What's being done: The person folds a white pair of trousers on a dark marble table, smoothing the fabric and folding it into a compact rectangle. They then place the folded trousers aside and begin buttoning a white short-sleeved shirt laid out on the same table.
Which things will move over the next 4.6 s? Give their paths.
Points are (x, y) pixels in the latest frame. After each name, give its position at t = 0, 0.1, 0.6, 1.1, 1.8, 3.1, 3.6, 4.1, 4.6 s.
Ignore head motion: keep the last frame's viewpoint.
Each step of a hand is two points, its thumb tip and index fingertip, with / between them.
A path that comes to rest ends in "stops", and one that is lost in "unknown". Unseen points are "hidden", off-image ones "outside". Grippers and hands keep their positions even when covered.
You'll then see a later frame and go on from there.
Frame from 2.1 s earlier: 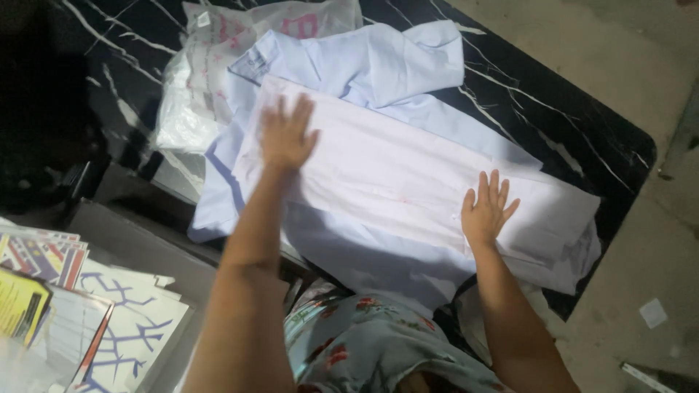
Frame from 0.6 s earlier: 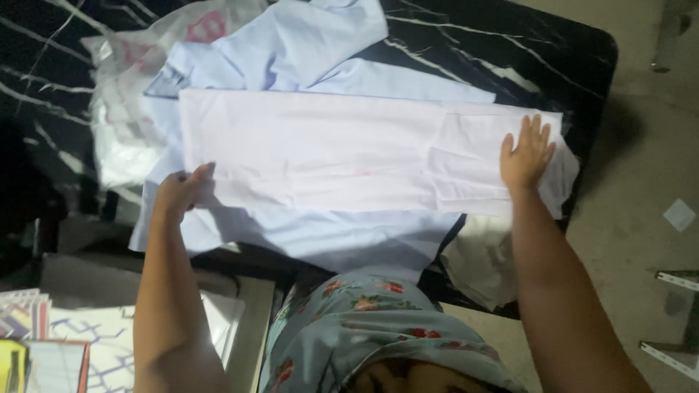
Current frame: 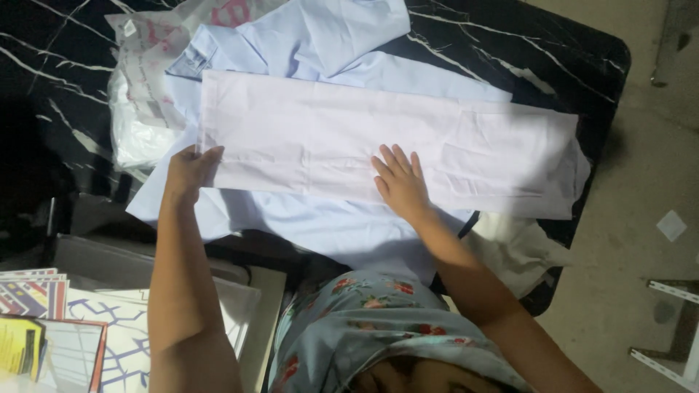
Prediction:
pinkish-white folded garment (trousers): (388, 144) (387, 144) (414, 149) (444, 153) (450, 154) (461, 147) (498, 149) (497, 157) (503, 156)
left hand: (218, 150)/(218, 153) (218, 151)/(218, 152) (284, 146)/(275, 115) (339, 162)/(341, 152) (361, 158)/(355, 130) (341, 148)/(333, 137) (433, 163)/(435, 148) (419, 149)/(401, 146) (428, 151)/(415, 147)
right hand: (376, 179)/(374, 158) (377, 179)/(376, 157) (380, 170)/(382, 150) (374, 158)/(373, 149) (357, 171)/(365, 141) (388, 170)/(386, 154) (478, 155)/(471, 149) (481, 155)/(500, 141) (454, 147)/(469, 124)

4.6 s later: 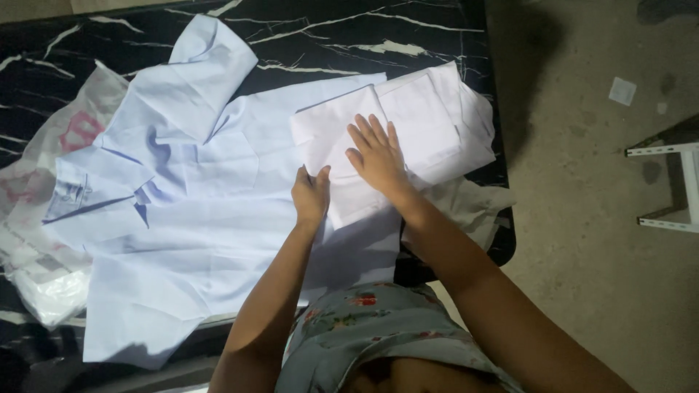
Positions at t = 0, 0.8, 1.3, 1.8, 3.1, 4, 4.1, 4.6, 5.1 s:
pinkish-white folded garment (trousers): (393, 140) (373, 144) (389, 149) (388, 145) (447, 53) (410, 36) stops
bluish-white short-sleeved shirt: (229, 199) (229, 199) (229, 199) (229, 199) (229, 199) (253, 193) (253, 194) (249, 191) (263, 192)
left hand: (327, 168)/(316, 169) (356, 181)/(357, 158) (388, 190)/(384, 173) (391, 208)/(390, 173) (444, 221)/(448, 194) (198, 221)/(186, 209) (201, 219)/(189, 208) (209, 211)/(194, 195) (229, 216)/(210, 200)
right hand: (348, 152)/(351, 125) (380, 147)/(362, 144) (425, 153)/(424, 142) (375, 139)/(381, 111) (477, 90)/(463, 68) (369, 158)/(381, 143) (374, 153)/(386, 151) (406, 137)/(411, 144) (342, 161)/(344, 147)

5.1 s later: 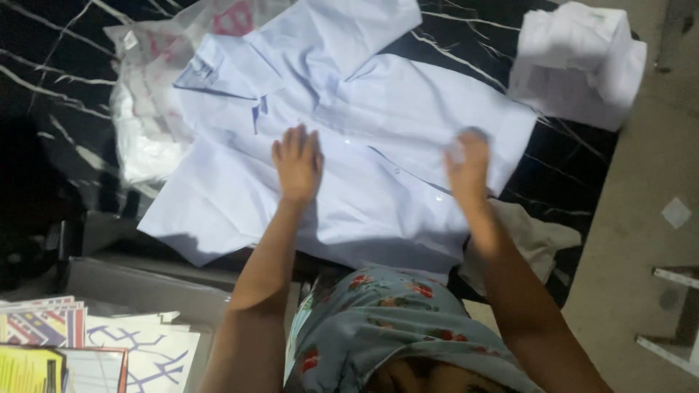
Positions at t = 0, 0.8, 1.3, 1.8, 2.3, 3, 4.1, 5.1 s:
bluish-white short-sleeved shirt: (339, 147) (338, 143) (346, 134) (343, 133) (334, 131) (317, 134) (302, 142) (295, 145)
left hand: (318, 154)/(312, 131) (355, 149)/(352, 140) (353, 141)/(348, 144) (356, 140)/(355, 142) (348, 134)/(351, 134) (337, 132)/(340, 132) (329, 135)/(328, 134) (327, 134)/(329, 135)
right hand: (446, 152)/(457, 140) (360, 142)/(358, 126) (380, 117)/(378, 110) (373, 135)/(367, 130) (361, 130)/(360, 125) (351, 131)/(348, 126) (343, 133)/(343, 128) (331, 140)/(328, 137)

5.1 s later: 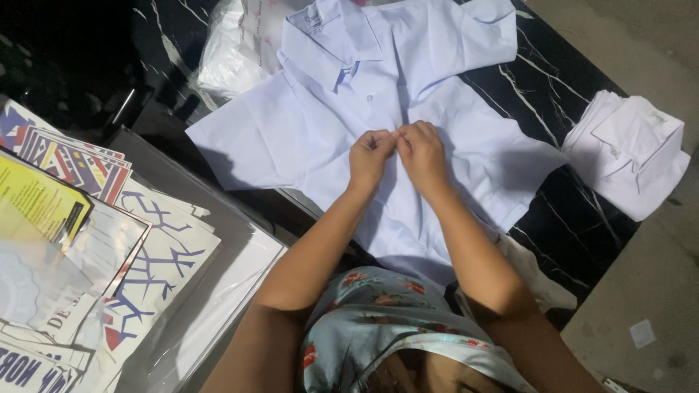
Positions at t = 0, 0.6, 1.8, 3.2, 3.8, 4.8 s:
bluish-white short-sleeved shirt: (384, 127) (383, 129) (371, 125) (374, 147) (383, 146) (386, 142)
left hand: (395, 134)/(395, 137) (382, 133)/(385, 134) (375, 135)/(375, 127) (377, 184)/(377, 174) (402, 180)/(403, 170) (394, 181)/(392, 181)
right hand: (401, 140)/(402, 136) (391, 138)/(396, 135) (384, 138)/(387, 134) (400, 174)/(399, 164) (411, 173)/(416, 168) (417, 163)/(418, 161)

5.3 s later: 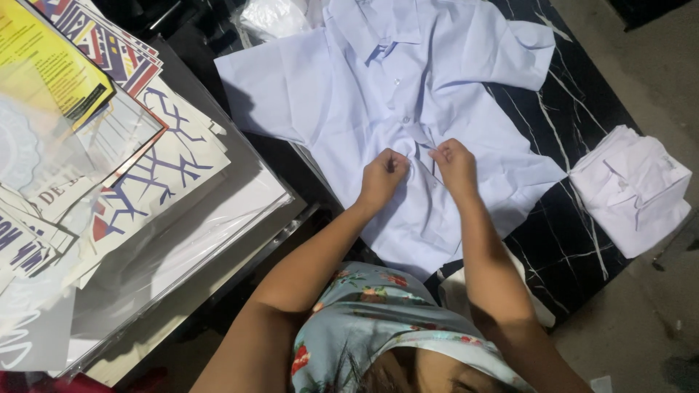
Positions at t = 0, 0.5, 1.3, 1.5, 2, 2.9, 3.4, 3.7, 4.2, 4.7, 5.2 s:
bluish-white short-sleeved shirt: (406, 122) (417, 120) (415, 118) (418, 119) (421, 119) (426, 117) (425, 115) (424, 115) (417, 117) stops
left hand: (406, 164)/(402, 165) (439, 167)/(439, 163) (440, 163)/(436, 164) (441, 163)/(439, 163) (445, 164)/(441, 165) (440, 157)/(443, 157) (442, 154)/(438, 153) (441, 156)/(437, 157) (433, 156)/(431, 156) stops
right hand: (432, 151)/(440, 150) (477, 165)/(483, 160) (460, 164)/(455, 156) (450, 170)/(452, 160) (456, 168)/(454, 161) (448, 162)/(455, 156) (452, 161)/(454, 153) (447, 159)/(449, 153) stops

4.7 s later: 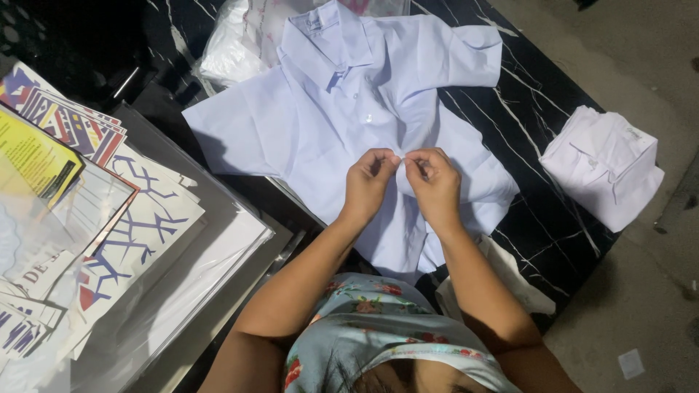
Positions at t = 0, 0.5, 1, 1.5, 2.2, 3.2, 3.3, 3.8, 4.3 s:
left hand: (396, 160)/(396, 159) (398, 161)/(400, 159) (396, 158)/(397, 156) (394, 158)/(394, 157) (407, 164)/(403, 158) (367, 177)/(367, 163) (355, 182)/(358, 169) (385, 170)/(388, 153) (381, 216)/(401, 204)
right hand: (408, 162)/(409, 158) (411, 164)/(413, 156) (405, 165)/(406, 161) (405, 166)/(406, 161) (420, 161)/(419, 159) (438, 140)/(438, 138) (435, 148)/(441, 137) (407, 152)/(430, 133) (456, 181)/(449, 169)

